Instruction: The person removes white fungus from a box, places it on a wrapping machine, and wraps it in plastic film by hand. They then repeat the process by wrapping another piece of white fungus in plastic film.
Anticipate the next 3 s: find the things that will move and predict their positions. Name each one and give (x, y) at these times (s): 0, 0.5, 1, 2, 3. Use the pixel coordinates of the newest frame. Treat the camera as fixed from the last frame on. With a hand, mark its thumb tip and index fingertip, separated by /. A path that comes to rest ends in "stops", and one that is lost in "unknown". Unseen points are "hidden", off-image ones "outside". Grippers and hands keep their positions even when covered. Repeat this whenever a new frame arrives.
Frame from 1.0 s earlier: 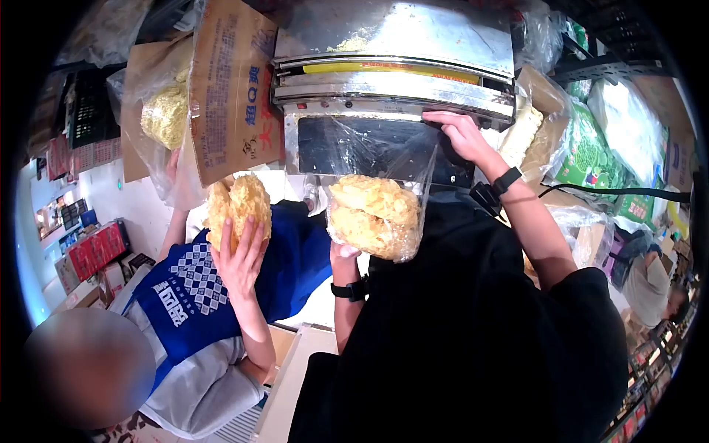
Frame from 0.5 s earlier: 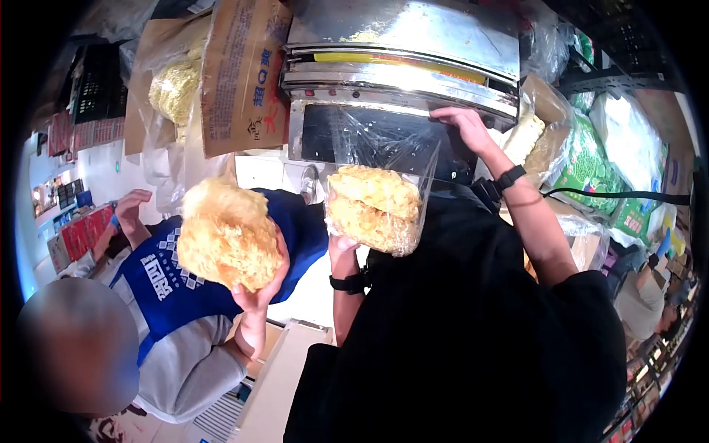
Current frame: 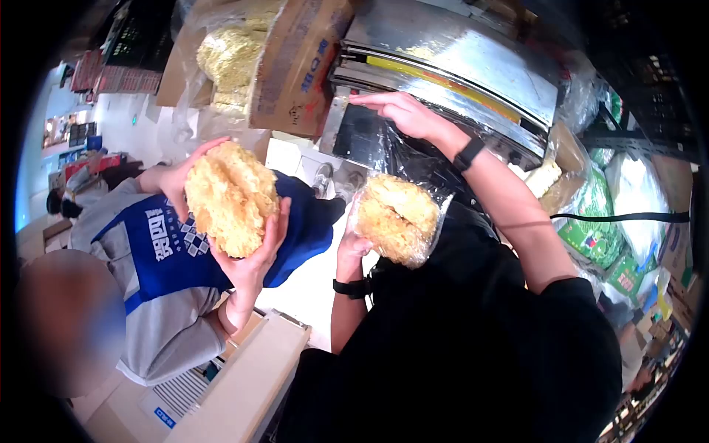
white fungus in plastic film: (397, 219) (388, 235) (378, 263) (345, 226) (378, 281)
left hand: (368, 239)/(377, 194) (360, 253)/(363, 211) (357, 277)/(355, 234) (319, 256)/(323, 213) (358, 310)/(348, 255)
right hand: (382, 108)/(357, 96) (373, 107)/(355, 105) (359, 100)/(342, 98) (440, 126)/(417, 115) (477, 205)/(462, 200)

